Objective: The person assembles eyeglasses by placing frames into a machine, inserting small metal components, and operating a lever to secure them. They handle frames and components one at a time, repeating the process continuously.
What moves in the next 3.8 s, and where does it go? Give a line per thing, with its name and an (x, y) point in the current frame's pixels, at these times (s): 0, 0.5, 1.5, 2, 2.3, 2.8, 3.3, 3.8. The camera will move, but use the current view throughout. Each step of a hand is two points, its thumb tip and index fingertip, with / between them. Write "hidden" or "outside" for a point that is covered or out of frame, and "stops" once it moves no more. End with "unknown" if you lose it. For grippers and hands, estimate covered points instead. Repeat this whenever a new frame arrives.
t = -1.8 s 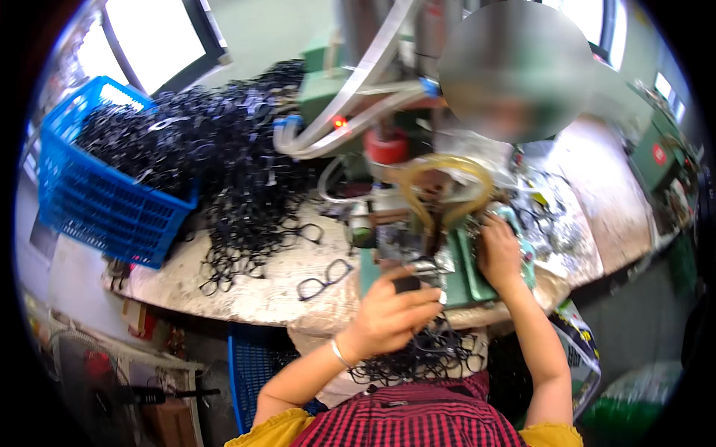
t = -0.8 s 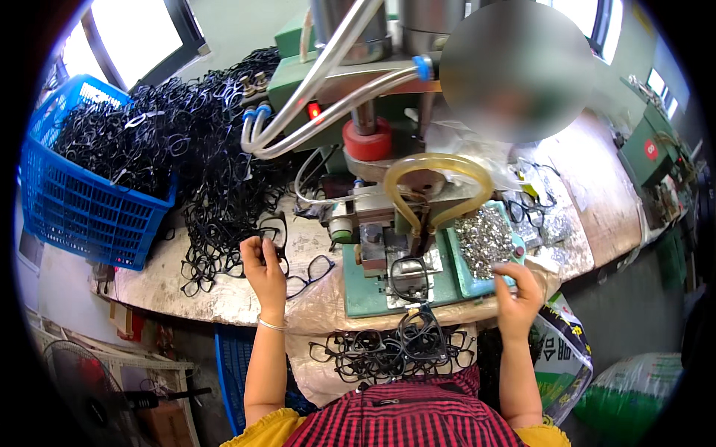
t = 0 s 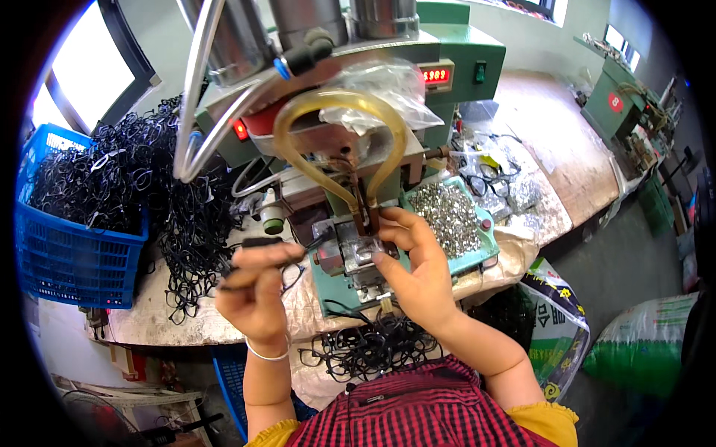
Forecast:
black eyeglass frame: (268, 260) (369, 294) (375, 306) (375, 306) (375, 306) hidden hidden hidden
black eyeglass frame: hidden hidden hidden (265, 283) (260, 265) (378, 294) (398, 296) (398, 296)
left hand: (274, 261)/(283, 254) (379, 307)/(387, 299) (222, 206)/(222, 220) (268, 268)/(274, 268) (229, 239)/(250, 229) (379, 272)/(394, 289) (289, 303)/(281, 295) (175, 277)/(177, 280)
right hand: (377, 257)/(385, 213) (448, 231)/(451, 226) (456, 229)/(458, 222) (388, 238)/(395, 215) (371, 242)/(381, 207) (444, 234)/(449, 218) (470, 223)/(468, 217) (463, 218)/(464, 211)

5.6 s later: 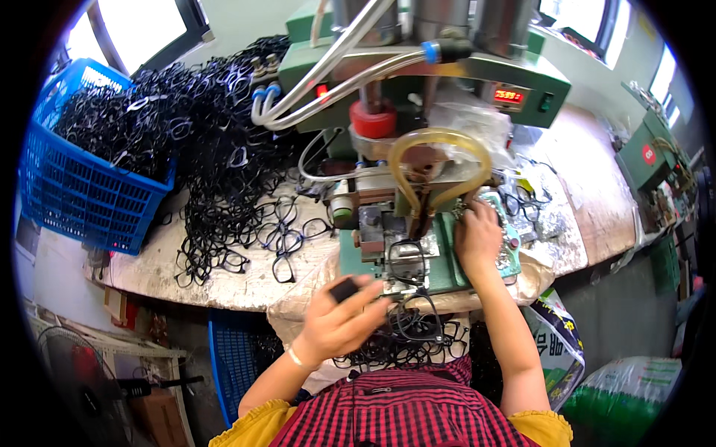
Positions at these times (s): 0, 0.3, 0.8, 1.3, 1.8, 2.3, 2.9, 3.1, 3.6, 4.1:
black eyeglass frame: hidden hidden hidden (294, 248) (277, 238) (408, 290) stops
black eyeglass frame: hidden hidden hidden hidden hidden hidden hidden (278, 214) (276, 224) (297, 224)
left hand: (379, 310)/(386, 296) (230, 268)/(229, 263) (260, 236)/(263, 230) (288, 229)/(294, 230) (260, 219)/(300, 217) (415, 269)/(423, 295) (284, 260)/(282, 259) (299, 222)/(288, 220) (281, 215)/(279, 220) (285, 229)/(292, 223)
right hand: (462, 222)/(466, 218) (503, 231)/(502, 226) (494, 238)/(494, 238) (442, 234)/(446, 223) (414, 238)/(434, 207) (475, 243)/(480, 237) (489, 236)/(489, 229) (476, 226)/(477, 219) (483, 253)/(483, 245) (420, 235)/(436, 206)

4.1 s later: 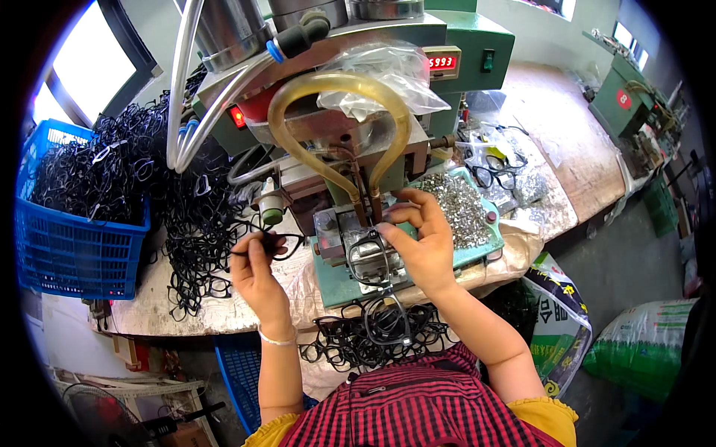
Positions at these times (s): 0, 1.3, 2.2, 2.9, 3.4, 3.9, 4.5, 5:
black eyeglass frame: (264, 239) (416, 284) (416, 284) (416, 284) (416, 284) (416, 284) hidden hidden
black eyeglass frame: hidden (224, 234) (281, 265) (379, 285) (379, 290) (379, 290) (379, 290) hidden
black eyeglass frame: (263, 245) (263, 245) (263, 245) (263, 245) (263, 245) (268, 231) (280, 266) (304, 288)
left hand: (251, 247)/(257, 240) (233, 235)/(234, 235) (271, 253)/(284, 257) (383, 269)/(393, 284) (339, 307)/(351, 303) (278, 233)/(272, 229) (263, 248)/(270, 257) (297, 314)/(298, 309)
right hand: (383, 229)/(395, 195) (449, 211)/(451, 205) (387, 227)/(397, 205) (445, 217)/(447, 205) (463, 220)/(466, 217) (462, 218)/(463, 215) (396, 225)/(399, 213) (378, 234)/(388, 201)

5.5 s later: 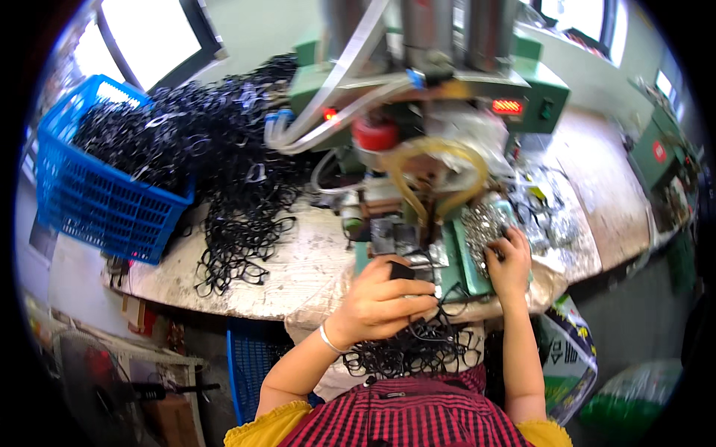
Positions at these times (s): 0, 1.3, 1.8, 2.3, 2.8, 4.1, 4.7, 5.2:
black eyeglass frame: hidden (274, 234) (297, 265) (317, 220) (299, 233) (430, 299) stops
left hand: (425, 310)/(432, 301) (271, 230)/(275, 222) (283, 252)/(295, 253) (316, 215)/(338, 217) (303, 207)/(330, 206) (338, 301)/(335, 297) (304, 226)/(304, 221) (302, 231)/(298, 232)
right hand: (491, 251)/(495, 246) (510, 251)/(511, 246) (500, 245)/(497, 239) (481, 237)/(482, 227) (425, 247)/(439, 219) (524, 247)/(523, 239) (513, 262)/(515, 254) (445, 242)/(459, 217)

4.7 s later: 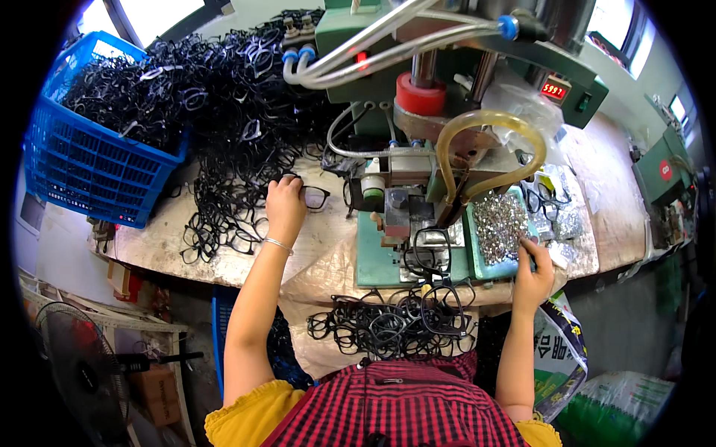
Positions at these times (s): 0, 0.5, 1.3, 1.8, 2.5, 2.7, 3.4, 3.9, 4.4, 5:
black eyeglass frame: (301, 198) (293, 197) (431, 282) (440, 281) (437, 279) (437, 279) (437, 279) hidden hidden hidden
black eyeglass frame: hidden hidden hidden hidden (309, 196) (306, 206) (264, 184) (254, 155) (433, 277) (436, 276)
left hand: (301, 190)/(302, 184) (301, 195)/(296, 195) (441, 267)/(447, 283) (450, 263)/(461, 283) (309, 203)/(309, 197) (302, 199)/(315, 204) (251, 172)/(263, 168) (249, 155)/(259, 157) (442, 295)/(452, 285) (441, 291)/(450, 272)
right hand: (521, 250)/(523, 242) (460, 221)/(477, 196) (495, 235)/(501, 225) (490, 226)/(492, 222) (507, 221)/(508, 212) (521, 244)/(523, 237) (451, 223)/(469, 194) (506, 270)/(519, 256) (509, 227)/(515, 225) (495, 225)/(498, 219)

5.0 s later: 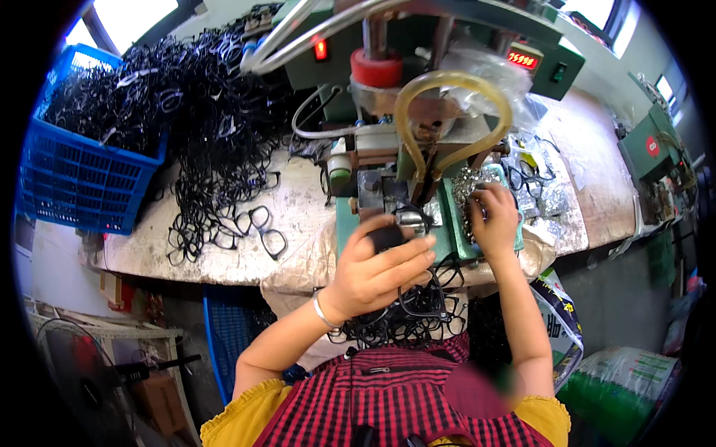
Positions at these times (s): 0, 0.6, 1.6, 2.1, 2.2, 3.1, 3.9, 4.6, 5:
black eyeglass frame: (266, 231) (266, 231) (266, 231) (266, 231) (266, 231) (266, 231) (234, 230) (322, 176) (418, 258)
left hand: (421, 274)/(427, 253) (380, 244)/(400, 224) (365, 260)/(369, 252) (409, 238)/(431, 240) (409, 235)/(431, 240) (291, 253)/(289, 236) (219, 221)/(222, 226) (296, 194)/(304, 175) (416, 274)/(428, 264)
right hand: (476, 204)/(478, 198) (464, 194)/(465, 185) (420, 202)/(433, 174) (495, 240)/(504, 231) (493, 237)/(502, 230) (501, 221)/(503, 217) (503, 242)/(506, 235) (419, 205)/(435, 173) (484, 215)/(490, 208)

